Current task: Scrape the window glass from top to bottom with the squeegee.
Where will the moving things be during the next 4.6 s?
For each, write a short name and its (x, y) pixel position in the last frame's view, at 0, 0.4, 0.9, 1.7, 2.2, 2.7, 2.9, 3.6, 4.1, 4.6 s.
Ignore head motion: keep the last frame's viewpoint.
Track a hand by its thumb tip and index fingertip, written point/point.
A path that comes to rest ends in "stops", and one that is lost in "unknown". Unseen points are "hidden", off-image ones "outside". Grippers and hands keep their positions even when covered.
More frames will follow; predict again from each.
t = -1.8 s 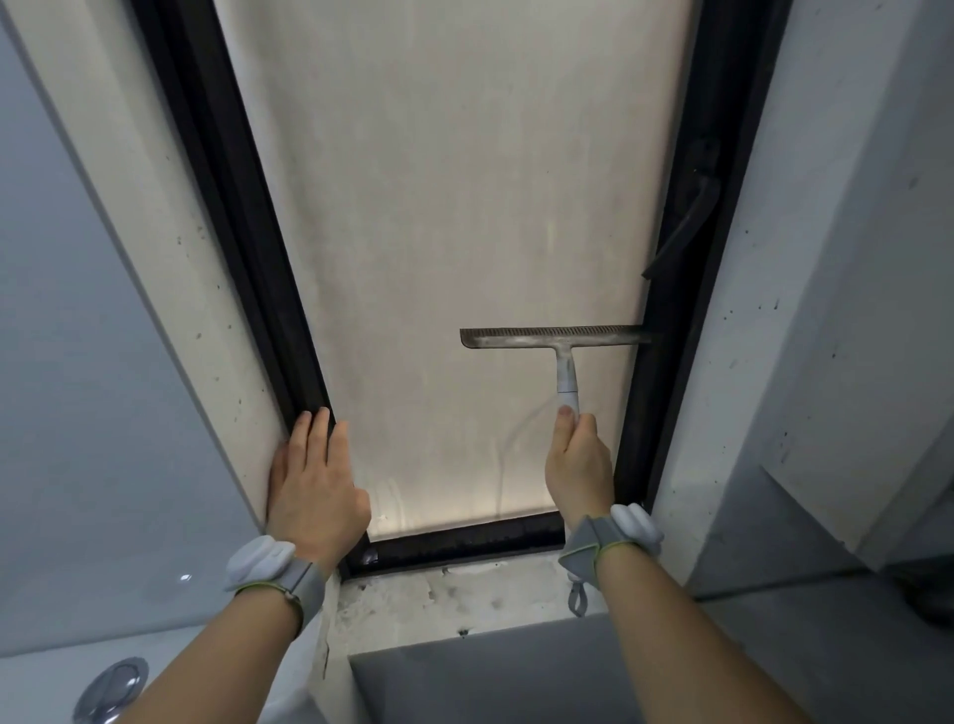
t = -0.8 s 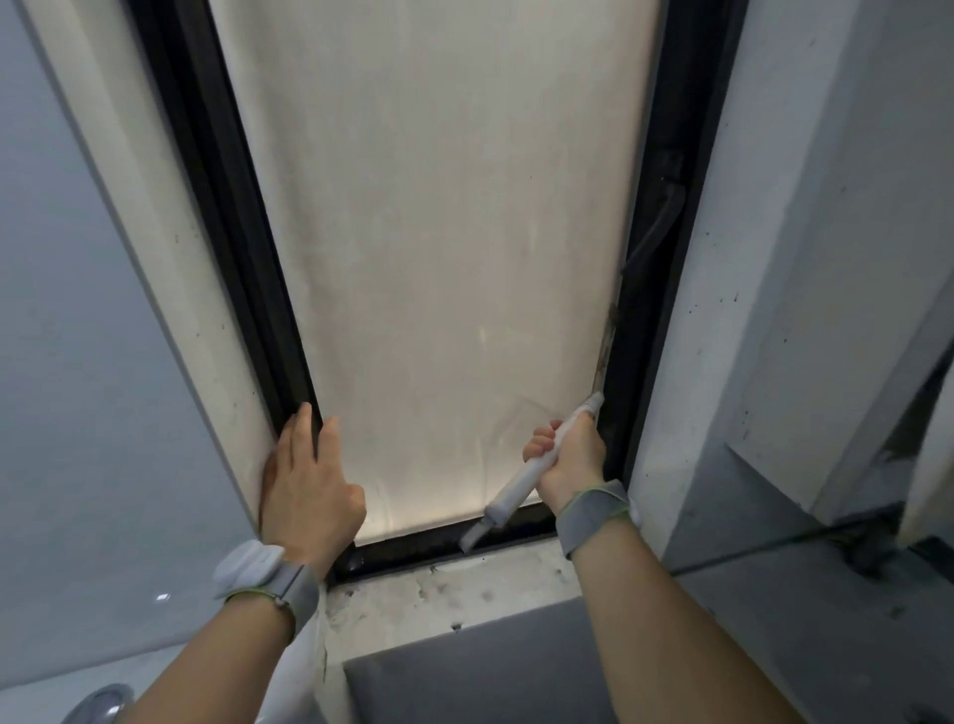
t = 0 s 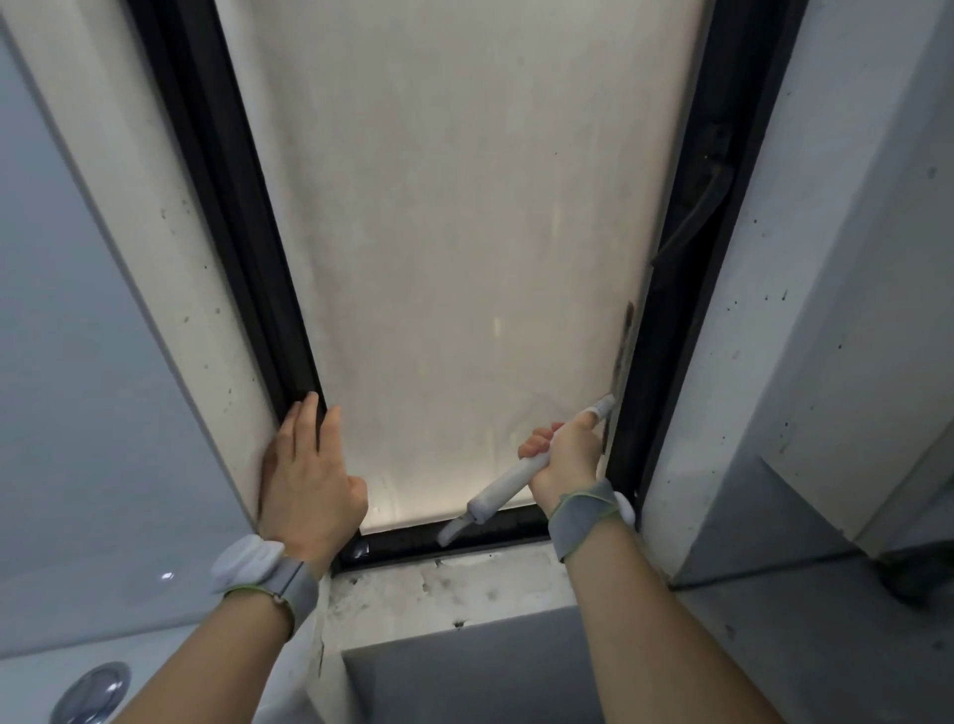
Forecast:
white-handled squeegee: (596, 411) (527, 417) (577, 410) (510, 480) (508, 443) (512, 497) (515, 511) (393, 494) (386, 498) (396, 496)
left hand: (339, 485)/(328, 417) (338, 489)/(331, 418) (336, 487)/(328, 417) (337, 487)/(325, 417) (333, 491)/(324, 424) (348, 527)/(328, 460) (344, 532)/(326, 466) (322, 532)/(313, 453) stops
right hand: (598, 404)/(556, 425) (515, 419)/(478, 448) (568, 420)/(536, 444) (506, 507)/(512, 536) (504, 472)/(512, 492) (509, 525)/(517, 548) (513, 539)/(522, 562) (417, 503)/(443, 492) (405, 504)/(437, 502) (418, 509)/(450, 507)

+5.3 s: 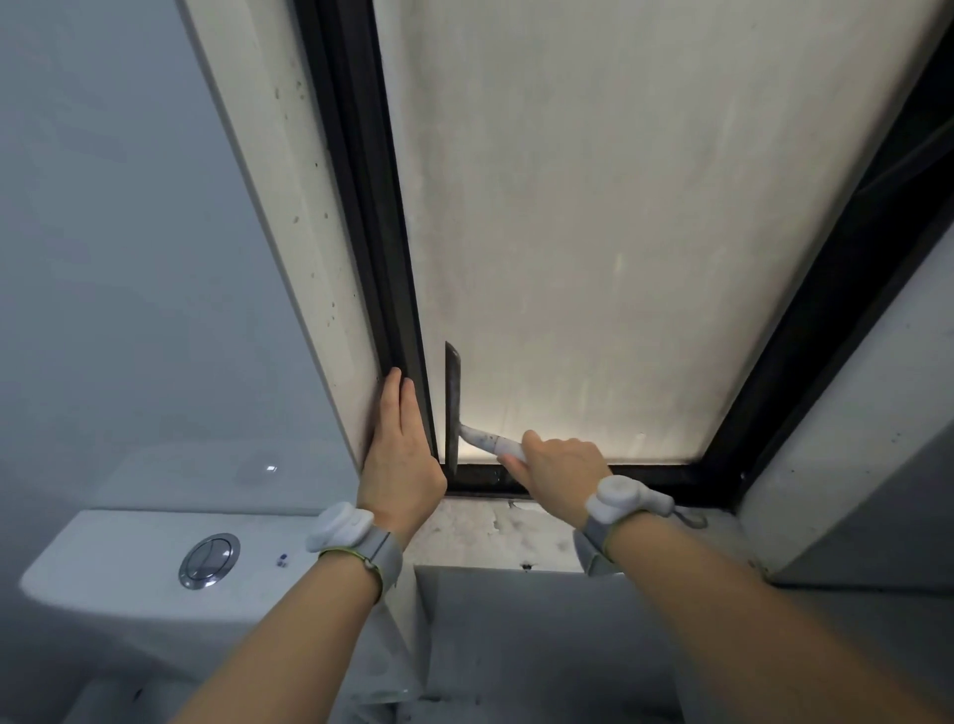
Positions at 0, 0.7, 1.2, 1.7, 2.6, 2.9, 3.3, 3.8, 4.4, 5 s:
white-handled squeegee: (487, 442) (534, 440) (599, 454) (564, 438) (661, 467) (661, 478) (659, 437) (635, 460) (636, 491) (710, 461)
left hand: (414, 456)/(406, 380) (415, 455)/(409, 382) (421, 456)/(416, 388) (418, 466)/(422, 397) (458, 501)/(465, 475) (472, 540)/(473, 507) (484, 548)/(466, 528) (496, 547)/(467, 532) (500, 547)/(468, 528) (491, 550)/(466, 529)
right hand: (503, 454)/(533, 457) (556, 461)/(587, 462) (611, 465)/(650, 471) (579, 450)/(616, 453) (672, 489)/(689, 524) (668, 500)/(654, 542) (665, 459)/(649, 491) (638, 481)/(631, 513) (642, 511)/(628, 542) (705, 468)/(674, 488)

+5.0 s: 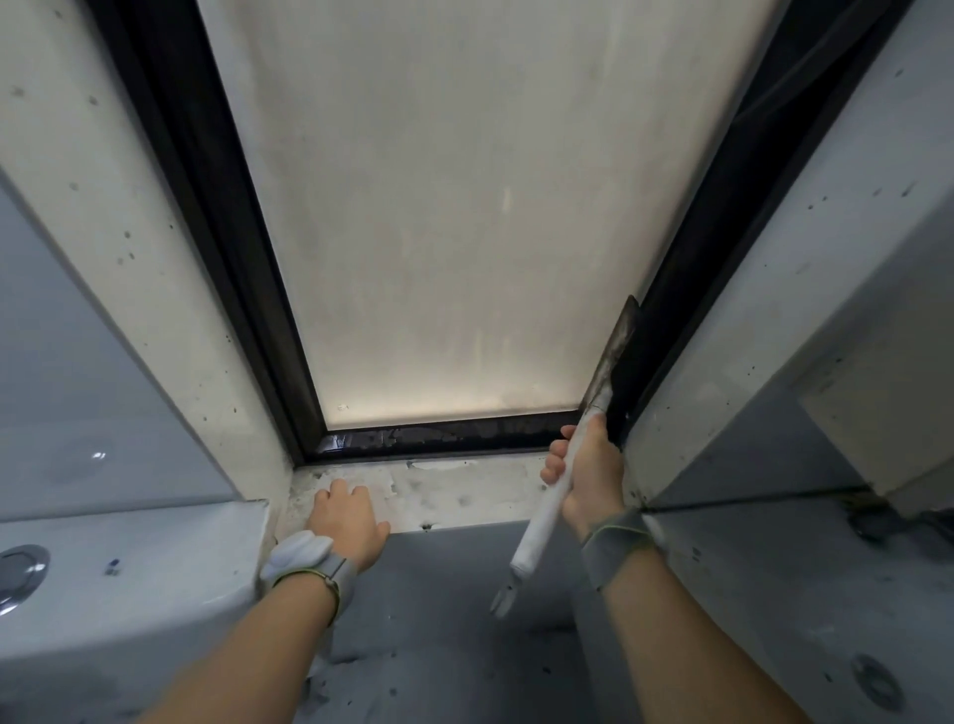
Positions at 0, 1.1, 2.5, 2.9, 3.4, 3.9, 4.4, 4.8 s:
white-handled squeegee: (598, 405) (622, 394) (586, 399) (503, 409) (528, 392) (513, 404) (511, 429) (512, 444)
left hand: (388, 515)/(361, 496) (389, 513)/(363, 498) (388, 512)/(364, 498) (369, 511)/(365, 499) (369, 504)/(362, 497) (371, 507)/(362, 498) (380, 507)/(365, 499) (380, 509)/(363, 497)
right hand: (593, 411)/(565, 433) (620, 404)/(599, 425) (590, 388)/(556, 423) (497, 418)/(468, 446) (533, 424)/(513, 440) (515, 431)/(500, 441) (516, 455)/(500, 471) (520, 468)/(505, 487)

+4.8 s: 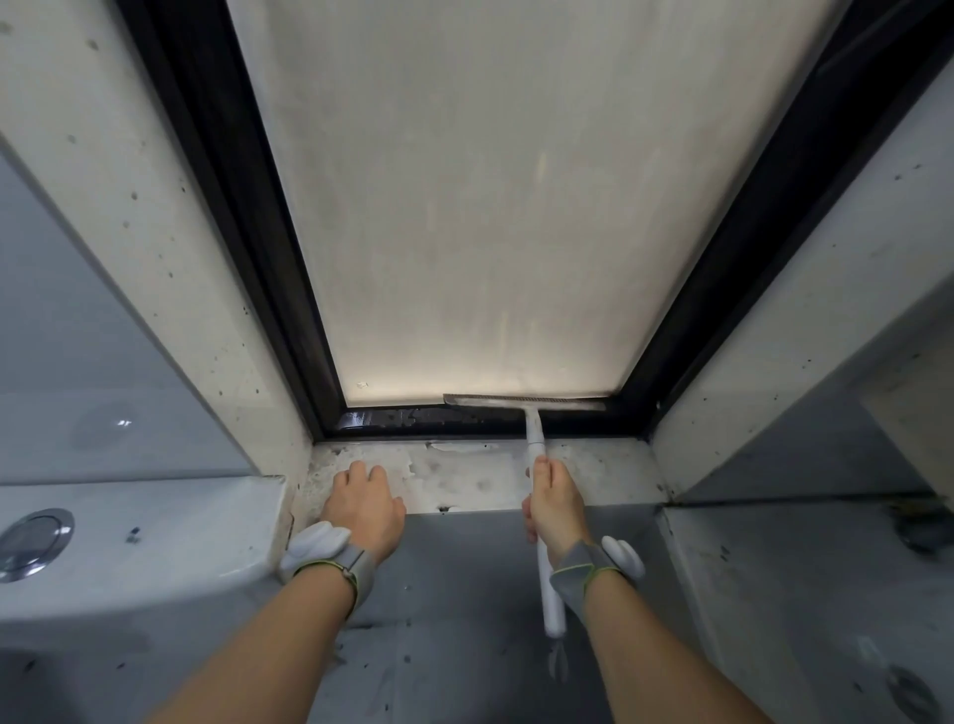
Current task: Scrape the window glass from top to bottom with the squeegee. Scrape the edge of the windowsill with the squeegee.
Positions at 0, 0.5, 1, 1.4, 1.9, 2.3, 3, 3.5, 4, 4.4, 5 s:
white-handled squeegee: (535, 430) (527, 413) (534, 417) (532, 434) (485, 425) (561, 408) (546, 427) (476, 461) (464, 473) (412, 496) (408, 488)
left hand: (398, 488)/(381, 475) (397, 489)/(381, 477) (398, 489)/(382, 476) (396, 489)/(381, 478) (396, 490)/(381, 476) (397, 492)/(382, 476) (398, 494)/(382, 473) (397, 498)/(375, 473) (371, 562)/(356, 527) (364, 537)/(346, 494) (378, 481)/(352, 478)
right hand: (542, 455)/(526, 473) (532, 435)/(524, 452) (543, 434)/(534, 447) (540, 458)/(530, 476) (509, 458)/(516, 455) (569, 440)/(559, 456) (553, 455)/(539, 476) (490, 484)/(491, 513) (488, 512)/(485, 504) (458, 486)/(454, 480) (423, 483)/(433, 475)

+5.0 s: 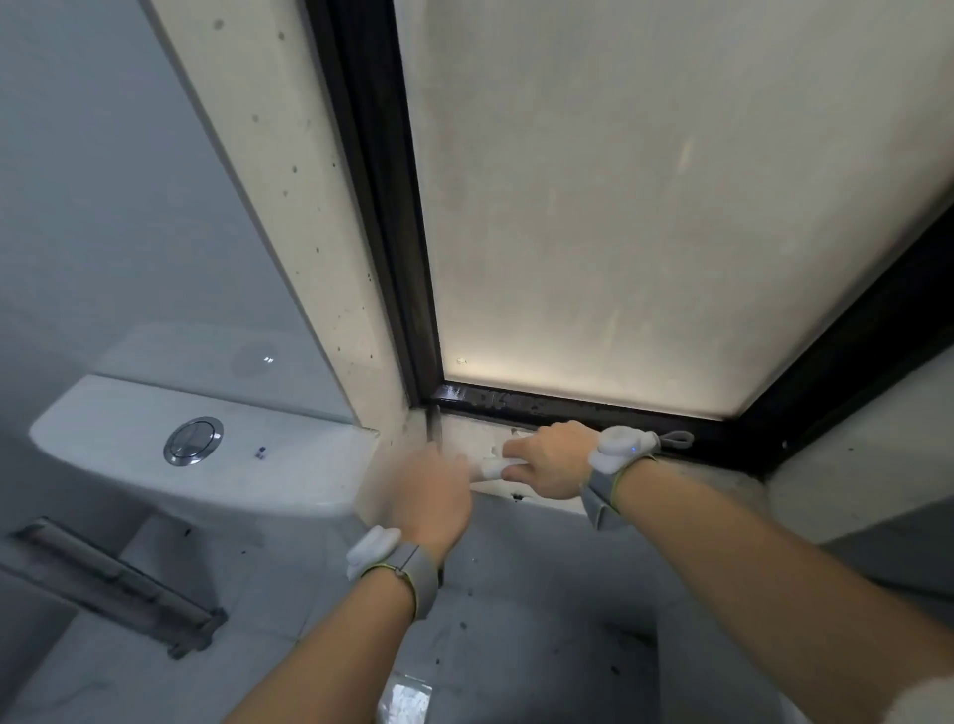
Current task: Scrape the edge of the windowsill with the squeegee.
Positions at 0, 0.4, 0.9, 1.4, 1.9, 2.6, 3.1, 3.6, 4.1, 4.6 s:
white-handled squeegee: (484, 469) (600, 522) (552, 513) (732, 558) (715, 587) (693, 519) (689, 594) (577, 522) (478, 458) (659, 511)
left hand: (458, 456)/(435, 447) (466, 480)/(463, 458) (466, 479)/(471, 454) (534, 489)/(532, 465) (536, 491)/(526, 479) (525, 480)/(526, 475) (525, 483)/(524, 479) (472, 470)/(473, 444) (451, 458)/(440, 458) (504, 481)/(496, 468)
right hand: (499, 467)/(511, 462) (634, 532)/(649, 536) (579, 525)/(602, 529) (760, 579)/(774, 595) (737, 626)/(746, 669) (701, 538)/(704, 569) (701, 626)/(706, 664) (603, 545)/(624, 551) (499, 454)/(522, 460) (687, 526)/(706, 542)

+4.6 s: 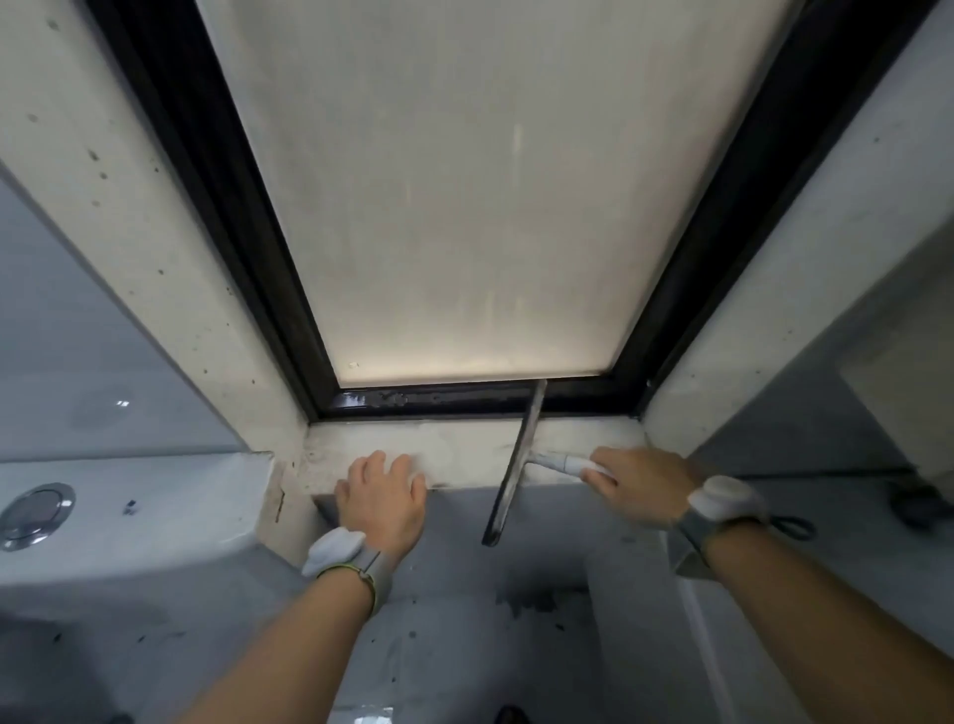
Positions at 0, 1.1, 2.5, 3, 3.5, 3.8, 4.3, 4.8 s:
white-handled squeegee: (559, 463) (436, 466) (586, 477) (594, 492) (595, 492) (583, 456) (590, 518) (567, 500)
left hand: (416, 472)/(407, 463) (362, 462)/(339, 454) (436, 473)/(423, 464) (437, 477)/(424, 468) (442, 479)/(424, 471) (427, 476)/(422, 467) (431, 482)/(423, 463) (450, 473)/(446, 460)
right hand: (583, 469)/(601, 479) (461, 467)/(489, 470) (607, 492)/(624, 514) (606, 513)/(615, 542) (608, 512)/(614, 545) (591, 467)/(603, 496) (602, 545)/(611, 575) (575, 539)/(583, 553)

